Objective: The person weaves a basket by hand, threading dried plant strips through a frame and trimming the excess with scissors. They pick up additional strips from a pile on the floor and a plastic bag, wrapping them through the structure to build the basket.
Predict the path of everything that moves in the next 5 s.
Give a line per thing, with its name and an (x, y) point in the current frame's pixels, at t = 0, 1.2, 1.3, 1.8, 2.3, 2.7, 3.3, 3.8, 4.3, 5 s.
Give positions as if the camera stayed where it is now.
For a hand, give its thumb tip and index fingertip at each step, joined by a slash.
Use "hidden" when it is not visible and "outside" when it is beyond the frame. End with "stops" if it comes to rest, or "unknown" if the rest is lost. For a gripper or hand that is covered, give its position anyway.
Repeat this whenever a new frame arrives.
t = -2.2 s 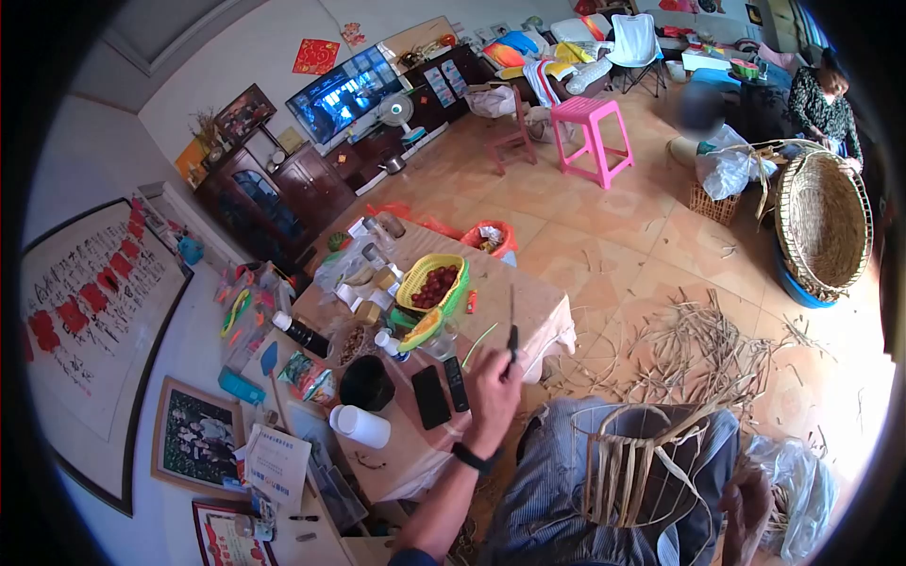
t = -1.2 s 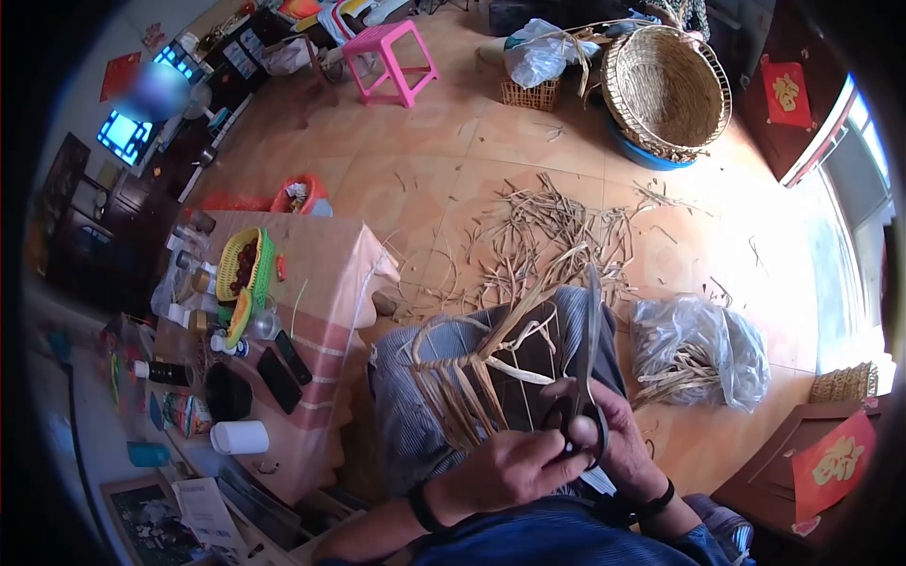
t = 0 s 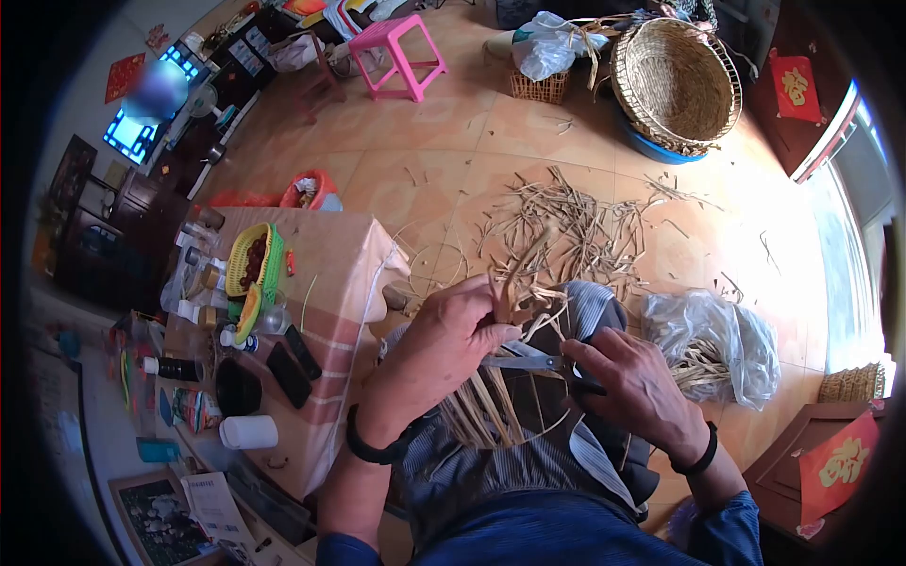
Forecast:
black-handled scissors: (545, 364) (583, 354) (584, 339) (470, 367) (334, 297) (329, 285) stops
short dried strip end: (518, 269) (429, 169) (471, 162) hidden hidden hidden hidden hidden hidden hidden
left hand: (516, 327)/(510, 316) (433, 183)/(417, 171) (416, 195)/(395, 164) (519, 398)/(502, 368) (338, 309)/(343, 311) (326, 299)/(319, 299) (489, 360)/(479, 343) (492, 349)/(487, 342) (503, 350)/(498, 336) (504, 347)/(492, 329)
right hand: (574, 401)/(569, 348) (575, 391)/(581, 351) (580, 380)/(588, 346) (517, 407)/(496, 344) (533, 408)/(521, 390) (555, 387)/(549, 367) (524, 379)/(530, 369) (526, 376)/(532, 374) (514, 336)/(511, 364) (441, 287)/(429, 291)

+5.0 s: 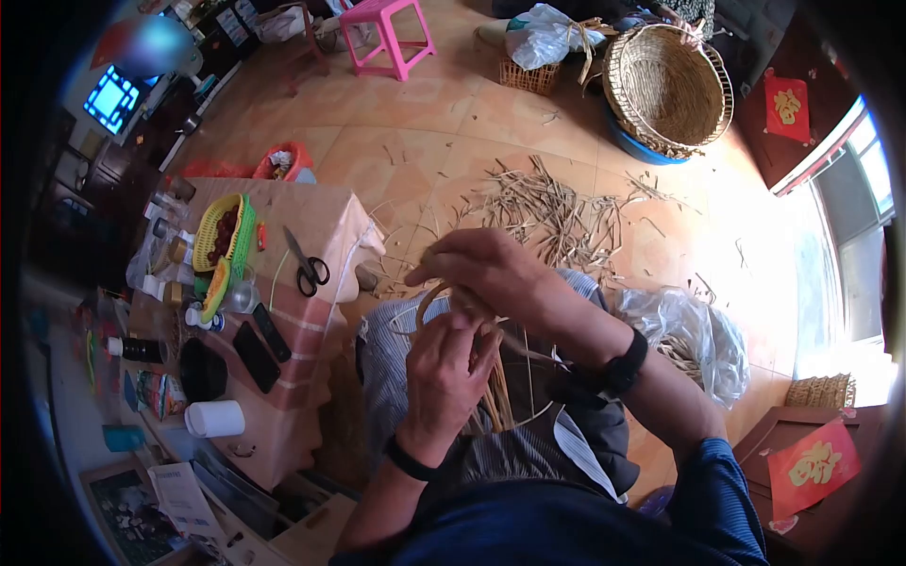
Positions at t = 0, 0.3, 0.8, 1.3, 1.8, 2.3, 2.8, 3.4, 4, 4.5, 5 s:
partly woven wire basket frame: (488, 361) (493, 364) (497, 361) (492, 361) (497, 359) (491, 361) (497, 358) (495, 354) (501, 346) stops
left hand: (497, 332)/(486, 313) (497, 335)/(491, 323) (503, 331)/(499, 314) (501, 365)/(496, 356) (508, 363)/(511, 352) (493, 365)/(485, 355) (491, 351)/(487, 346) (477, 346)/(470, 344) stops
right hand: (436, 265)/(419, 269) (452, 290)/(446, 275) (509, 360)/(515, 337) (528, 383)/(538, 385) (543, 392)/(539, 413) (518, 331)/(502, 359) (601, 432)/(601, 451) (637, 393)/(637, 387) (635, 373)/(634, 370) (654, 362)/(655, 364) (651, 370)/(653, 373)

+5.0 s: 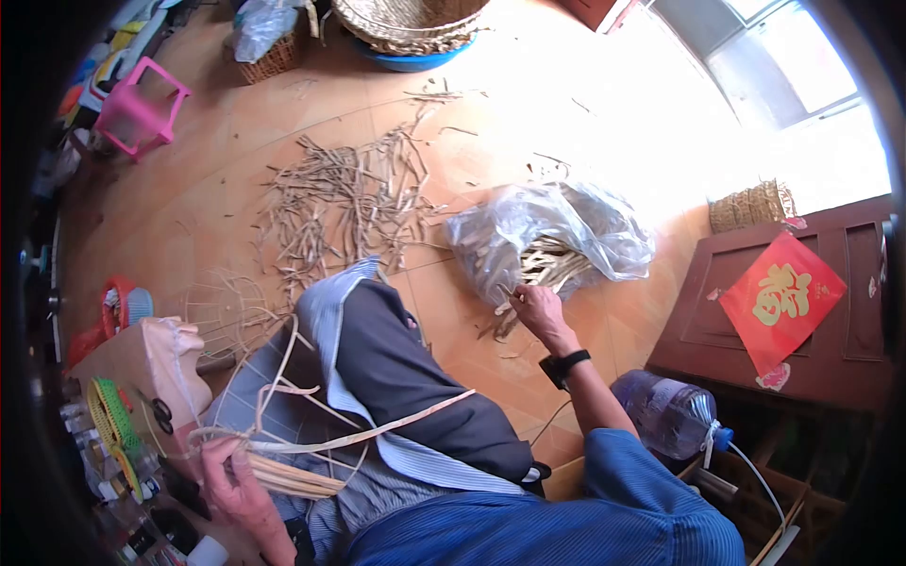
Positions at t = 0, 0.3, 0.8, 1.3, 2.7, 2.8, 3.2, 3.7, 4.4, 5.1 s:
partly woven wire basket frame: (283, 417) (266, 434) (245, 462) (248, 461) (244, 478) (248, 476) (246, 462) (260, 454) (249, 463) (251, 456)
long dried plant strip: (510, 294) (402, 326) (281, 429) (273, 425) (275, 415) (298, 399) (267, 431) (278, 420) (275, 427) (283, 424)
left hand: (237, 447)/(237, 443) (242, 451)/(239, 445) (254, 468)/(235, 451) (246, 464)/(233, 453) (250, 454)/(222, 452) (253, 450)/(229, 447) (245, 450)/(230, 446) (247, 449)/(238, 438) (246, 454)/(238, 445) (239, 448)/(235, 447)
right hand: (513, 299)/(519, 299) (413, 335)/(406, 326) (264, 464)/(255, 449) (266, 457)/(262, 445) (213, 452)/(201, 441) (202, 461)/(190, 453) unknown

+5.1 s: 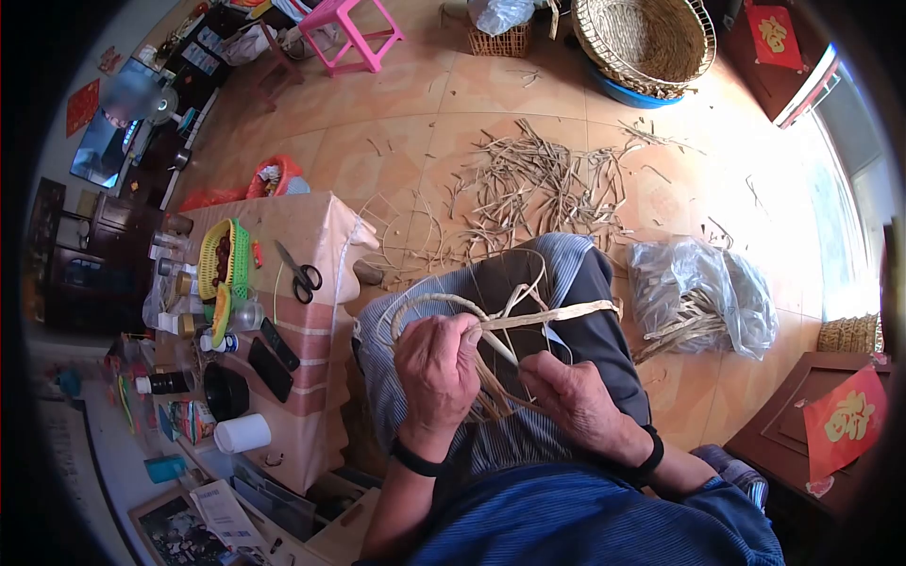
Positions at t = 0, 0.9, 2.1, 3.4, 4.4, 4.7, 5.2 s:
long dried plant strip: (552, 316) (600, 316) (556, 315) (553, 291) (440, 263) (443, 263) (377, 287)
right hand: (524, 382)/(524, 375) (402, 264)/(412, 293) (482, 358)/(476, 328) (500, 321)/(496, 321) (486, 355)/(505, 340) (502, 345)/(511, 330) (518, 337)/(529, 331)

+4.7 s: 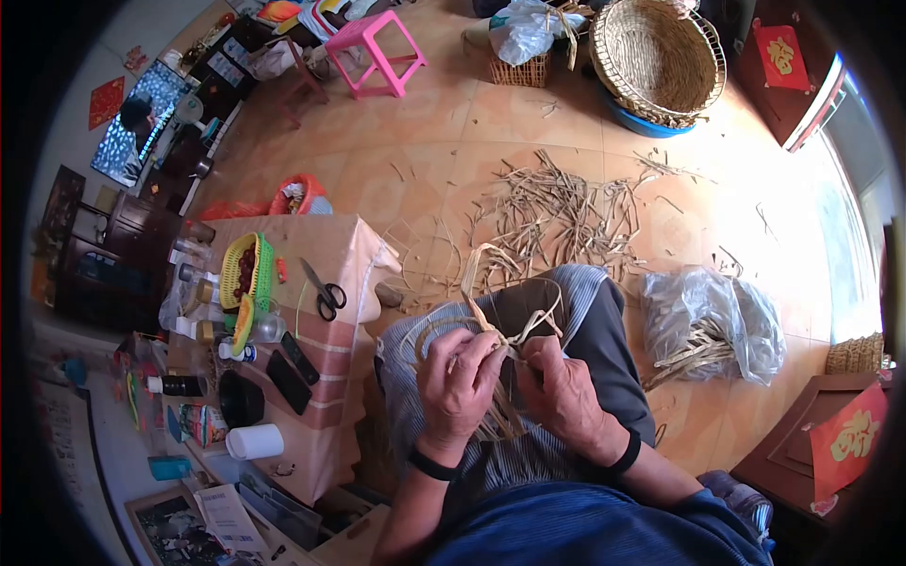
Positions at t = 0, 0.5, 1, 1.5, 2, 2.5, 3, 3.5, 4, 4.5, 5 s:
partly woven wire basket frame: (493, 361) (498, 363) (500, 368) (498, 365) (499, 366) (497, 348) (490, 348) (496, 350) (502, 373) (497, 370) (486, 384)
long dried plant strip: (470, 290) (408, 309) (417, 340) (419, 334) (305, 361) (576, 260) (572, 208) (521, 171) (476, 280) (461, 279) (372, 319)
left hand: (501, 348)/(490, 335) (491, 351)/(488, 338) (500, 355)/(492, 351) (500, 357)/(488, 340) (502, 346)/(492, 338) (495, 289)/(482, 296) (490, 280)/(475, 285) (495, 289)/(479, 296) (493, 345)/(489, 348) (494, 371)/(485, 359) (489, 358)/(487, 352)
right hand: (521, 367)/(530, 353) (537, 359)/(547, 354) (518, 381)/(512, 352) (496, 372)/(491, 355) (517, 415)/(515, 405) (539, 402)/(539, 392) (539, 419)/(544, 410) (533, 444)/(537, 439) (532, 405)/(532, 434) (495, 327)/(505, 366) (483, 365)/(481, 344)

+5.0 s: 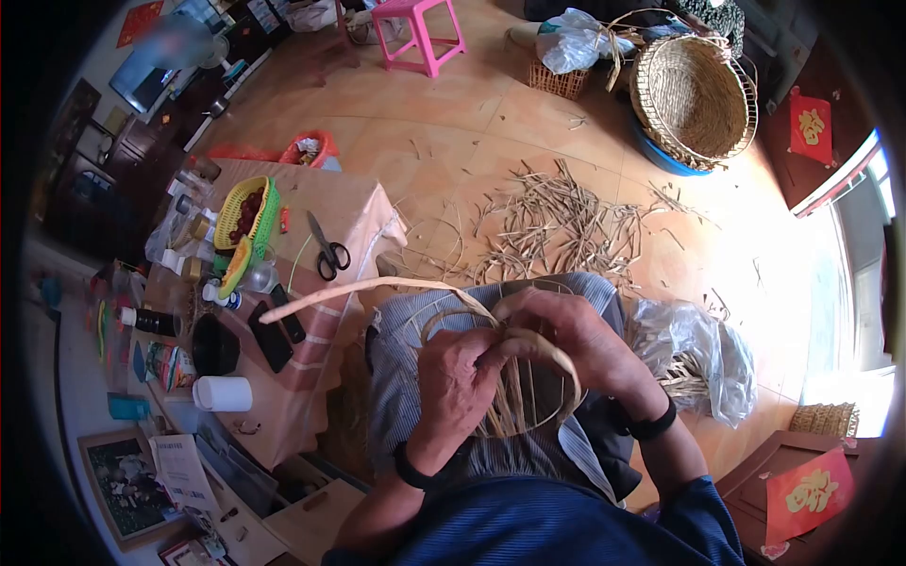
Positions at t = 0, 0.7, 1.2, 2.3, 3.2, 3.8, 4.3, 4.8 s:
long dried plant strip: (396, 282) (379, 356) (412, 346) (535, 339) (531, 371) (537, 361) (525, 346) (525, 342)
left hand: (506, 344)/(505, 337) (505, 347)/(487, 336) (512, 340)/(500, 331) (513, 339)/(504, 339) (516, 360)/(513, 353) (505, 362)/(501, 352) (514, 364)/(501, 345) (490, 362)/(489, 335)
right hand: (507, 347)/(507, 327) (447, 313)/(442, 295) (489, 325)/(472, 330) (538, 352)/(549, 339) (543, 398)/(545, 386) (563, 366)/(555, 392) (518, 337)/(536, 328) (511, 339)/(526, 320)

